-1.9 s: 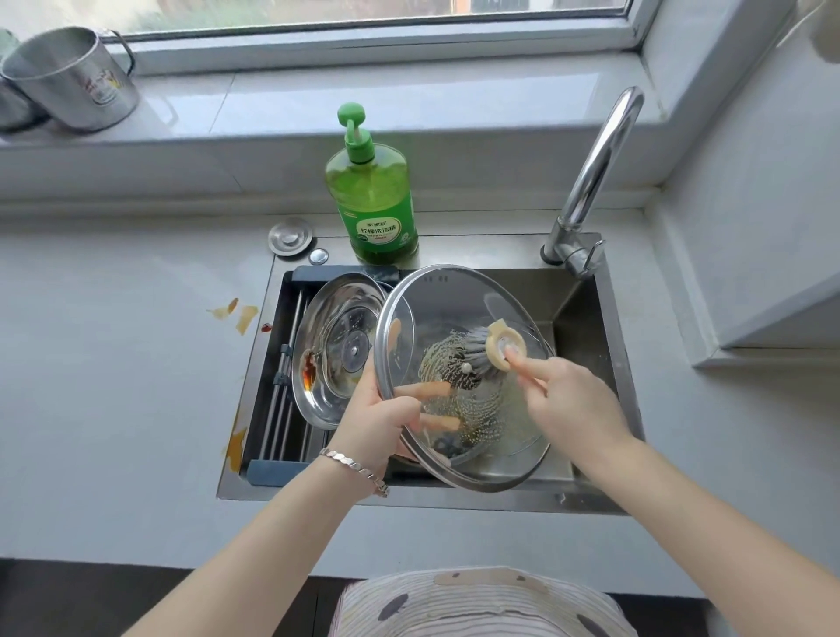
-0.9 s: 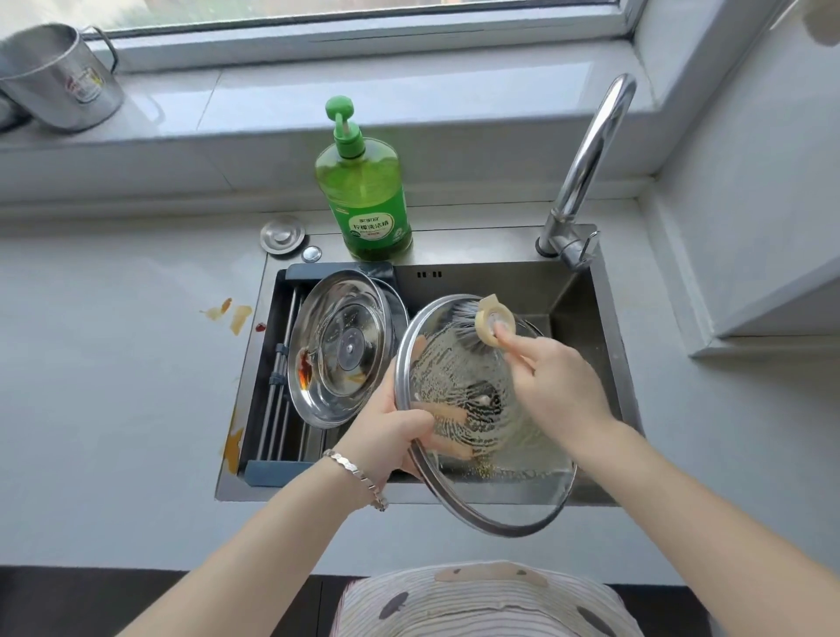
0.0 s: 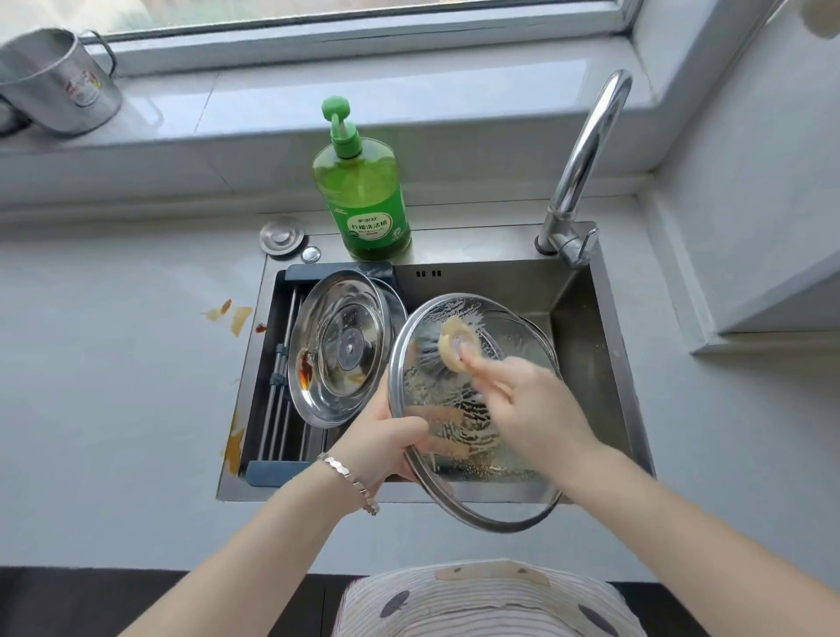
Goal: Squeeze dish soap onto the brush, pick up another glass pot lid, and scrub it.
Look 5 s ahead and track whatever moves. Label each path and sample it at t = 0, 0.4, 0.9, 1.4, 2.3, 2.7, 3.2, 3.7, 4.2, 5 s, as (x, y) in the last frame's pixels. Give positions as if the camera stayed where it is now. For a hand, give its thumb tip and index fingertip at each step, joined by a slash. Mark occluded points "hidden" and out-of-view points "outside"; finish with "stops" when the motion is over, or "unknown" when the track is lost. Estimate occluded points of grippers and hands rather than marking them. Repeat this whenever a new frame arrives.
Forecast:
glass pot lid with black knob: (476, 411) (455, 380) (446, 382) (445, 380) (419, 375) (442, 391) (429, 405) (436, 408) (458, 428) (459, 421)
dish brush with cream handle: (458, 344) (438, 421) (441, 447) (428, 416) (500, 411) (428, 435) (500, 450) (519, 406) (516, 378) (477, 403)
left hand: (430, 441)/(442, 355) (397, 428)/(401, 339) (390, 431)/(394, 329) (389, 423)/(393, 332) (377, 421)/(364, 321) (387, 428)/(389, 336) (369, 432)/(377, 329) (381, 436)/(386, 333) (418, 455)/(413, 349) (434, 443)/(413, 339)
right hand: (477, 367)/(452, 335) (470, 454)/(432, 416) (481, 468)/(433, 453) (467, 437)/(421, 417) (517, 423)/(484, 405) (448, 459)/(414, 441) (526, 456)/(484, 439) (545, 414)/(508, 393) (533, 392)/(505, 370) (495, 429)/(470, 399)

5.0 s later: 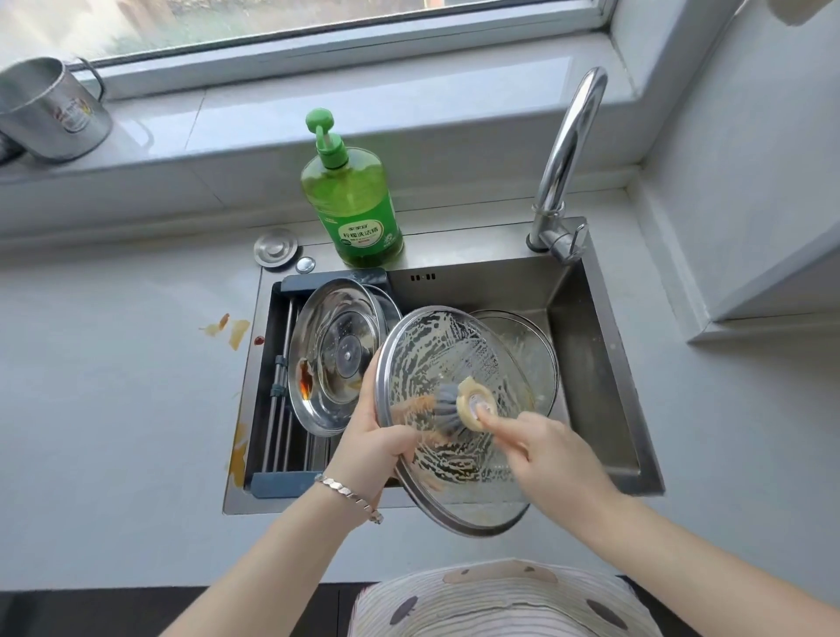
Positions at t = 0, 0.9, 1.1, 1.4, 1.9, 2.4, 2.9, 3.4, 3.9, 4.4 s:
glass pot lid with black knob: (455, 423) (480, 427) (464, 410) (456, 418) (463, 461) (446, 389) (458, 351) (515, 433) (458, 393) (455, 403)
dish brush with cream handle: (474, 403) (490, 330) (520, 362) (484, 367) (510, 329) (556, 378) (579, 362) (555, 298) (501, 290) (475, 300)
left hand: (430, 446)/(406, 343) (449, 446)/(425, 346) (437, 436)/(409, 337) (420, 436)/(412, 340) (401, 427)/(436, 370) (379, 405)/(381, 337) (405, 411)/(372, 343) (473, 371)/(468, 322) (438, 318)/(421, 346) (436, 333)/(409, 360)
right hand: (493, 429)/(467, 400) (502, 356)/(485, 326) (530, 382)/(513, 359) (497, 390)/(476, 367) (522, 352)/(501, 323) (559, 403)/(554, 380) (525, 374)/(527, 381) (549, 377)/(538, 349) (512, 309)/(499, 254) (500, 325)/(473, 291)

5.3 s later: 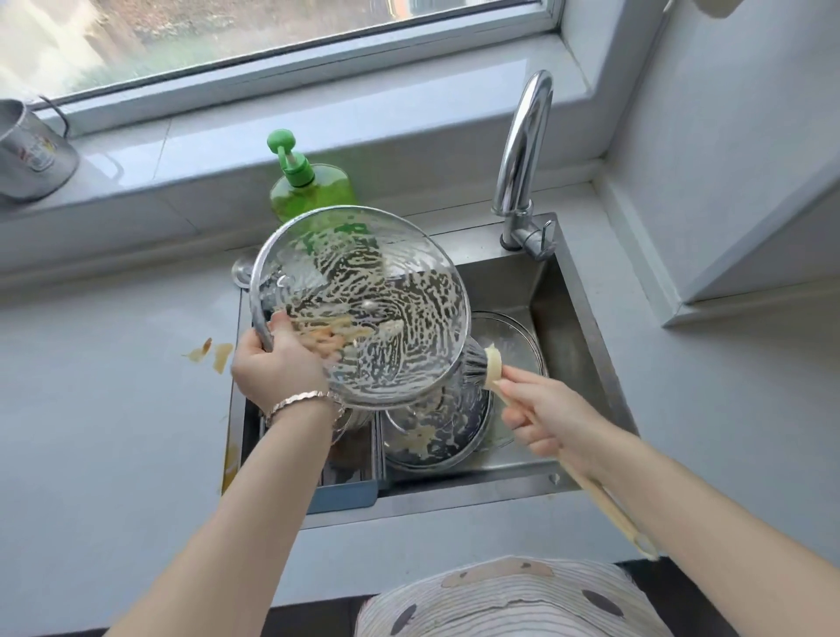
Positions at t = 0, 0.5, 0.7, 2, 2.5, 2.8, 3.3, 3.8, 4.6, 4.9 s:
glass pot lid with black knob: (361, 306) (465, 364) (498, 363) (423, 390) (423, 384) (414, 375) (403, 369) (400, 380) (385, 370) (397, 373)
dish brush with cream handle: (492, 369) (590, 342) (616, 332) (467, 293) (415, 371) (416, 389) (404, 353) (409, 413) (418, 435) (459, 340)
left hand: (276, 307)/(294, 335) (392, 369)/(386, 373) (523, 426)/(490, 375) (403, 346)/(404, 373) (390, 326)/(417, 357) (364, 325)/(388, 366) (345, 323)/(386, 341) (334, 331)/(372, 348) (285, 347)/(344, 354) (307, 338)/(346, 340)
right hand: (499, 385)/(482, 363) (543, 377)/(540, 369) (570, 379)/(566, 356) (471, 308)/(457, 258) (439, 400)/(404, 352) (436, 414)/(404, 367) (428, 373)/(399, 320) (440, 415)/(409, 372) (444, 450)/(406, 401) (475, 363)/(446, 319)

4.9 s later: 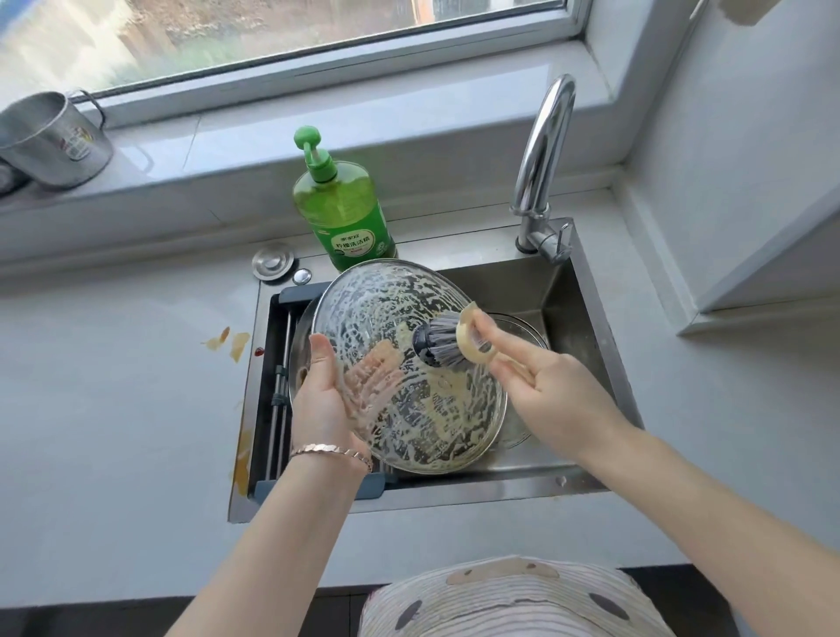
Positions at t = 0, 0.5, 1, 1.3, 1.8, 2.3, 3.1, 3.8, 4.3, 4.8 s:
glass pot lid with black knob: (409, 365) (388, 350) (424, 375) (423, 375) (411, 383) (404, 363) (402, 346) (409, 375) (410, 380) (413, 401)
dish brush with cream handle: (472, 335) (463, 368) (482, 331) (498, 370) (475, 375) (458, 392) (486, 366) (503, 352) (483, 353) (484, 355)
left hand: (325, 326)/(361, 331) (333, 312)/(357, 352) (386, 337)/(386, 397) (369, 333)/(383, 386) (338, 330)/(363, 344) (328, 319)/(357, 329) (318, 305)/(356, 310) (333, 320)/(374, 332) (336, 337)/(382, 339) (367, 363)/(391, 374)
right hand: (487, 358)/(461, 313) (472, 388)/(460, 342) (491, 349)/(475, 307) (504, 388)/(488, 343) (489, 392)/(472, 342) (480, 408)/(457, 363) (500, 386)/(478, 343) (518, 369)/(499, 328) (498, 375)/(476, 331) (502, 374)/(478, 336)

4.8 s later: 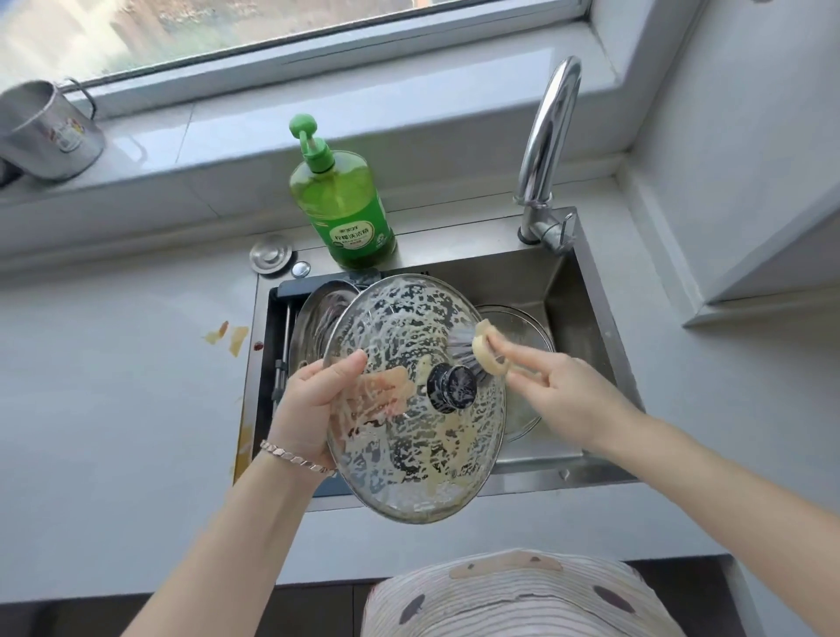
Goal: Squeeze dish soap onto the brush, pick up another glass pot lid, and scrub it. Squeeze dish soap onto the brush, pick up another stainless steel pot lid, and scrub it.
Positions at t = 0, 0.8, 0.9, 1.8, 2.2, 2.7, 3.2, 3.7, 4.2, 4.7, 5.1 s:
glass pot lid with black knob: (415, 397) (430, 422) (429, 424) (430, 386) (489, 366) (529, 367) (501, 388) (493, 417) (488, 424) stops
dish brush with cream handle: (487, 349) (492, 331) (438, 342) (549, 336) (588, 315) (612, 339) (557, 339) (528, 355) (466, 276) (353, 209) (328, 204)
left hand: (368, 360)/(392, 370) (409, 390)/(405, 400) (416, 388)/(406, 401) (439, 370)/(429, 377) (516, 382)/(490, 401) (471, 372)/(464, 361) (439, 332)/(440, 327) (433, 324)/(436, 318) (371, 242)/(376, 216) (336, 108)/(339, 142) (332, 117)/(342, 152)
right hand: (505, 369)/(481, 330) (500, 348)/(478, 306) (465, 365)/(437, 322) (548, 353)/(541, 315) (543, 314)/(547, 348) (578, 369)/(583, 361) (554, 373)/(556, 376) (550, 382)/(546, 383) (474, 284)/(465, 293) (361, 215)/(354, 227) (348, 211)/(335, 223)

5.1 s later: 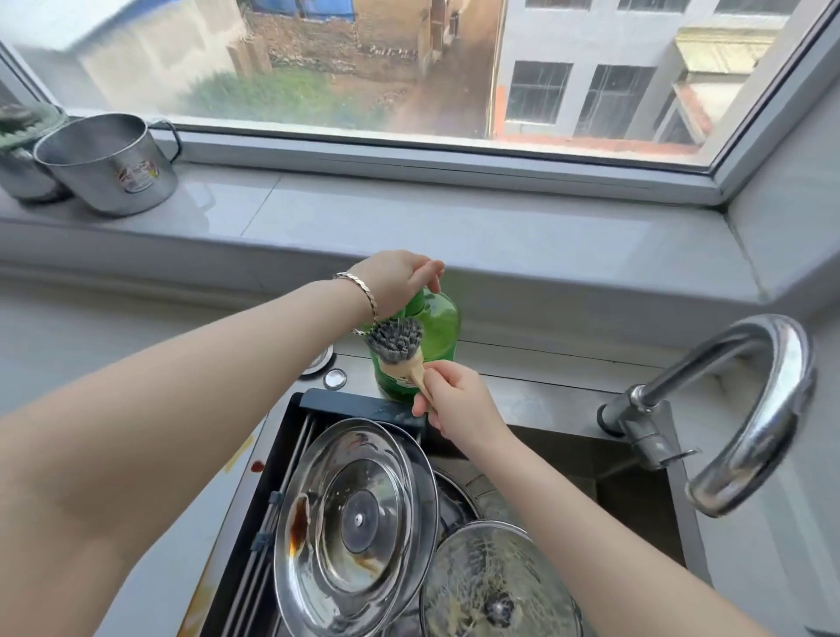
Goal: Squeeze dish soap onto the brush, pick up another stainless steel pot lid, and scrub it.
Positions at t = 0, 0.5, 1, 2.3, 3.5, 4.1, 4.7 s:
dish brush with cream handle: (404, 357) (424, 466) (447, 552) outside outside outside outside
stainless steel pot lid with glass center: (348, 528) (348, 528) (351, 535) (515, 600) outside outside outside
left hand: (438, 259)/(433, 292) (369, 321)/(358, 280) (404, 462)/(412, 462) (407, 550)/(416, 548) outside outside outside
right hand: (424, 370)/(406, 385) (452, 473)/(430, 494) (477, 559)/(453, 579) outside/(671, 626) outside outside outside

